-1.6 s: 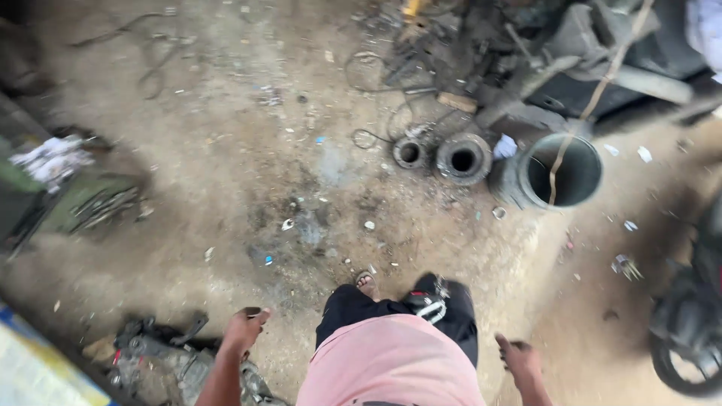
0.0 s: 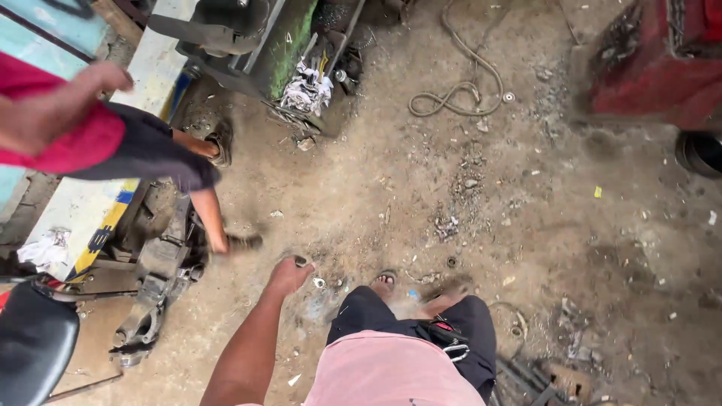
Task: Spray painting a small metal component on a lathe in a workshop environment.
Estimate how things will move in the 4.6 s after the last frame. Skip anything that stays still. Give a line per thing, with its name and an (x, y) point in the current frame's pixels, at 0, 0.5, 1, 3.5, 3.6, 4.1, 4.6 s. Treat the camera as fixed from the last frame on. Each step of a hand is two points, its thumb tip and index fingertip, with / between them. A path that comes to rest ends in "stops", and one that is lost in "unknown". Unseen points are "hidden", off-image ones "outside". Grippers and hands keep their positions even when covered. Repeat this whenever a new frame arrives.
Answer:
left hand: (314, 266)/(305, 264) (389, 248)/(373, 255) (415, 175)/(399, 185) outside outside outside outside

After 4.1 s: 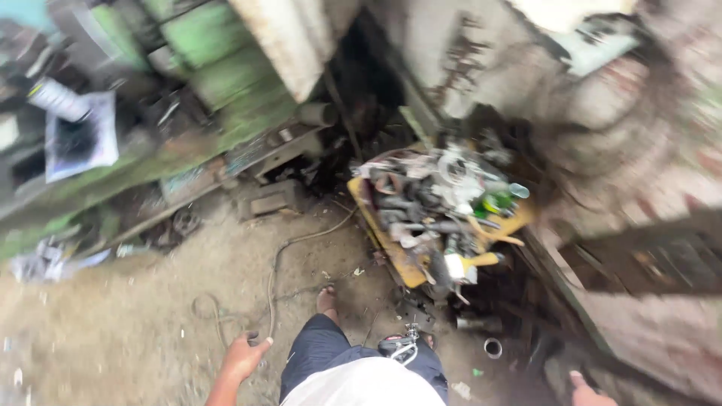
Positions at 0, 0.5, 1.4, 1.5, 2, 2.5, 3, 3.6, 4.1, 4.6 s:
spray paint can: (59, 99) (59, 99) (59, 99) (59, 99) (59, 99) (59, 99) (59, 99) (59, 99) (58, 91) (40, 84)
black spray can lid: (19, 82) (19, 82) (19, 82) (19, 82) (19, 82) (19, 82) (19, 82) (19, 82) (18, 67) (0, 59)
left hand: (270, 339)/(256, 335) outside outside outside outside/(4, 336) outside outside (10, 101)/(8, 98) (38, 91)/(9, 69) (26, 74)/(11, 61)

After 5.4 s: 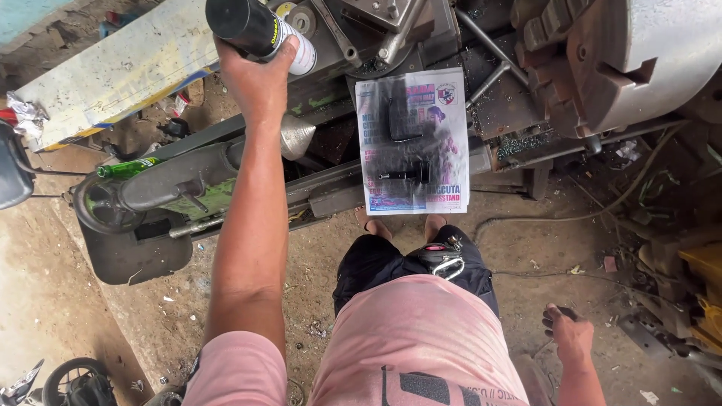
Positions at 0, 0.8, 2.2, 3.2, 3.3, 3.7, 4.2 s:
black spray can lid: (236, 18) (254, 24) stops
L-shaped metal bracket: (397, 124) (406, 134) (412, 130) (383, 130) stops
left hand: (293, 42)/(238, 22) (418, 147)/(418, 135) (421, 143)/(418, 136) (361, 153)/(359, 147) (358, 154)/(356, 149) (376, 160)/(373, 157) (383, 159)/(376, 156)
right hand: (549, 306)/(550, 311) (534, 304)/(537, 307) (530, 313)/(533, 318) (533, 305)/(537, 309) stops

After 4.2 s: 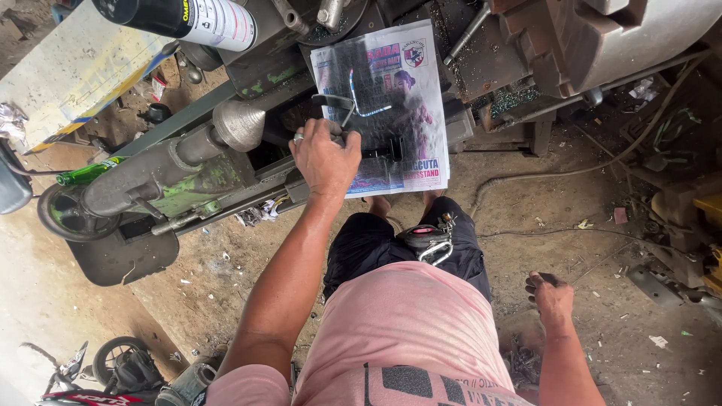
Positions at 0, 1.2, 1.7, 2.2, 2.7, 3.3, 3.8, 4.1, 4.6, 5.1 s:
L-shaped metal bracket: (341, 105) (396, 106) (387, 104) stops
small U-shaped metal clip: (386, 149) (386, 149) (386, 149) (385, 150) (391, 139) (393, 141) (390, 171) (389, 178) (387, 168) (389, 164)
left hand: (348, 139)/(339, 137) (363, 126)/(361, 122) (334, 140)/(338, 131) (383, 157)/(387, 143) (396, 144)/(399, 139) (401, 153)/(406, 156) (406, 175)/(400, 168) (402, 183)/(397, 172) (406, 179)/(387, 168) (407, 176)/(389, 169)

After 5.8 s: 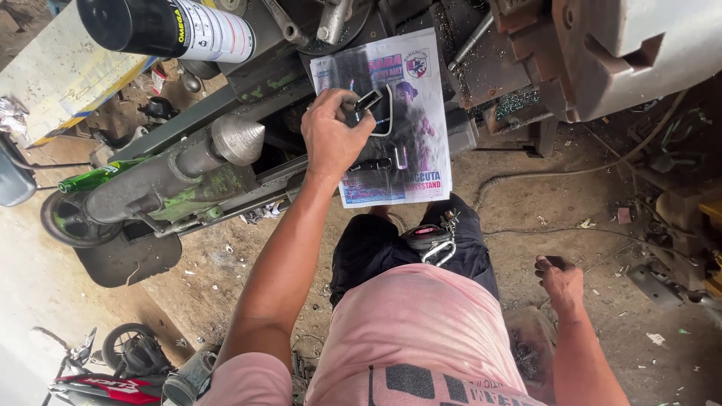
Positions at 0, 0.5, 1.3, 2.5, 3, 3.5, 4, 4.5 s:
spray paint can: (206, 32) (206, 32) (206, 32) hidden (180, 21) (263, 209) (337, 378) (306, 391)
black spray can lid: (122, 20) (122, 20) (122, 20) hidden (154, 26) (220, 216) (283, 398) outside
left hand: (368, 119)/(358, 105) (365, 127)/(358, 111) (342, 183)/(338, 172) (224, 278)/(223, 273) (216, 311)/(214, 308) (195, 306)/(195, 299) outside outside
right hand: (537, 256)/(541, 260) (538, 264)/(542, 268) (535, 252)/(538, 255) (353, 249)/(374, 245) (144, 52)/(175, 8) unknown

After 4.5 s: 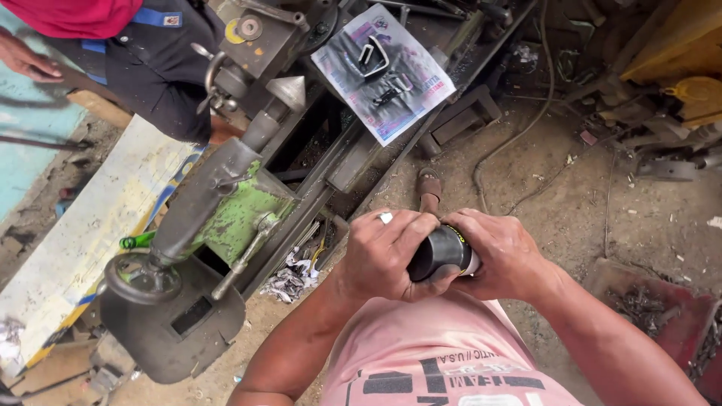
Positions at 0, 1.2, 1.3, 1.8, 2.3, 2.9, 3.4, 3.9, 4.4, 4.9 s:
spray paint can: (463, 256) (548, 173) (549, 168) (582, 47) (587, 15) (509, 11) (505, 40) outside outside (500, 33)
black spray can lid: (432, 255) (197, 320) (218, 307) (270, 257) (377, 150) outside outside (521, 58) (527, 12) (399, 180)
small white nozzle cap: hidden (602, 94) (589, 79) outside outside outside outside (480, 58) (523, 20) hidden
left hand: (454, 277)/(437, 228) (196, 312)/(184, 300) (218, 294)/(204, 284) (262, 261)/(248, 251) (359, 173)/(331, 175) outside outside (472, 49)/(494, 58) (527, 15)/(517, 19) (397, 183)/(391, 195)
right hand: (443, 276)/(443, 224) (591, 175)/(537, 97) (597, 149)/(547, 73) outside outside (527, 4)/outside (517, 43)/outside outside outside (485, 16)/outside

